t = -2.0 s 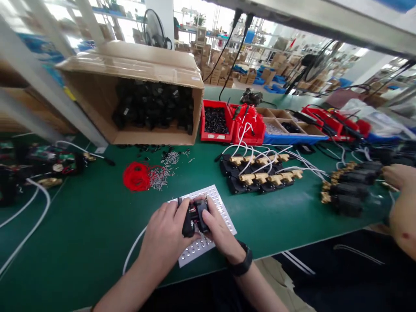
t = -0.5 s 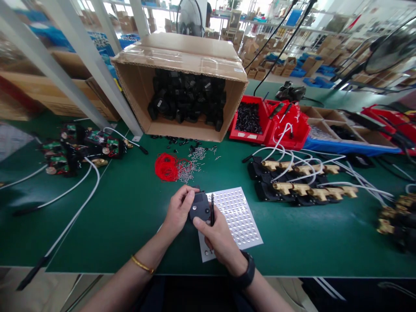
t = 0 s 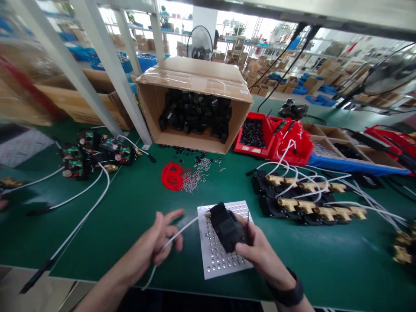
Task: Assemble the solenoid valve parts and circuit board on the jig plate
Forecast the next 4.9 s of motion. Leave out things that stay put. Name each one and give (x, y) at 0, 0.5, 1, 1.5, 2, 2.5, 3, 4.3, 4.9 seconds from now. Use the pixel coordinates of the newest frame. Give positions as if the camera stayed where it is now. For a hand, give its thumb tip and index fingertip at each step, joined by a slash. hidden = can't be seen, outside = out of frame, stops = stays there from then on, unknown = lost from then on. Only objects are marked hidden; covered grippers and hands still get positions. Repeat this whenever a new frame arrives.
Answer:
black solenoid valve with brass fitting and white cable: (226, 227) (210, 230) stops
black tweezers: (248, 227) (242, 215) (237, 204) (233, 196) (233, 213) (227, 218) (228, 225) (246, 193) (232, 259)
left hand: (164, 210)/(179, 208) (178, 195)/(181, 196) (195, 188)/(193, 187) (176, 194)/(176, 196) (200, 221)/(202, 222) (199, 221)/(203, 224) (194, 220)/(203, 220) (183, 234)/(185, 233) (202, 246)/(203, 246)
right hand: (230, 240)/(225, 220) (231, 251)/(219, 243) (207, 180)/(206, 178) (223, 199)/(222, 201) (224, 217)/(222, 217) (227, 220)/(220, 216) (231, 224)/(218, 221) (235, 195)/(232, 195) (233, 252)/(225, 252)

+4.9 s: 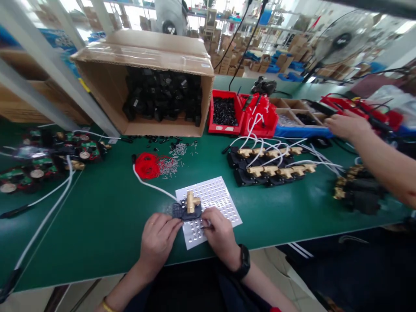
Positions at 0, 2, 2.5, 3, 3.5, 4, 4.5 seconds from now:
black solenoid valve with brass fitting and white cable: (188, 209) (216, 155) stops
open valve assembly with green circuit board: hidden (58, 150) outside outside (168, 214) (166, 208) (158, 207)
black tweezers: (207, 226) hidden hidden hidden hidden hidden (216, 209)
left hand: (178, 222)/(179, 222) (93, 154)/(79, 138) outside outside (137, 200)/(162, 200) (172, 215)/(158, 194) (167, 215)/(151, 195)

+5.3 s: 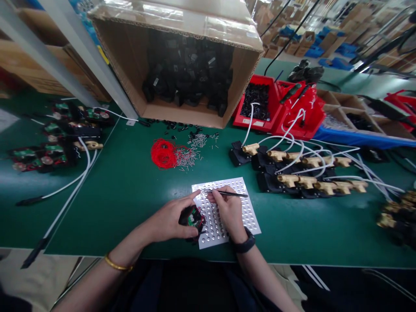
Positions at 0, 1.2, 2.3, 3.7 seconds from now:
open valve assembly with green circuit board: (193, 220) (183, 195) (183, 194) (179, 188)
black tweezers: (228, 193) (215, 199) (214, 194) (210, 125)
left hand: (198, 234)/(204, 208) (188, 211)/(179, 185) (189, 208)/(179, 181) (179, 192)/(169, 173)
right hand: (213, 189)/(214, 193) (203, 199)/(207, 197) (200, 195)/(205, 194) (202, 124)/(207, 138)

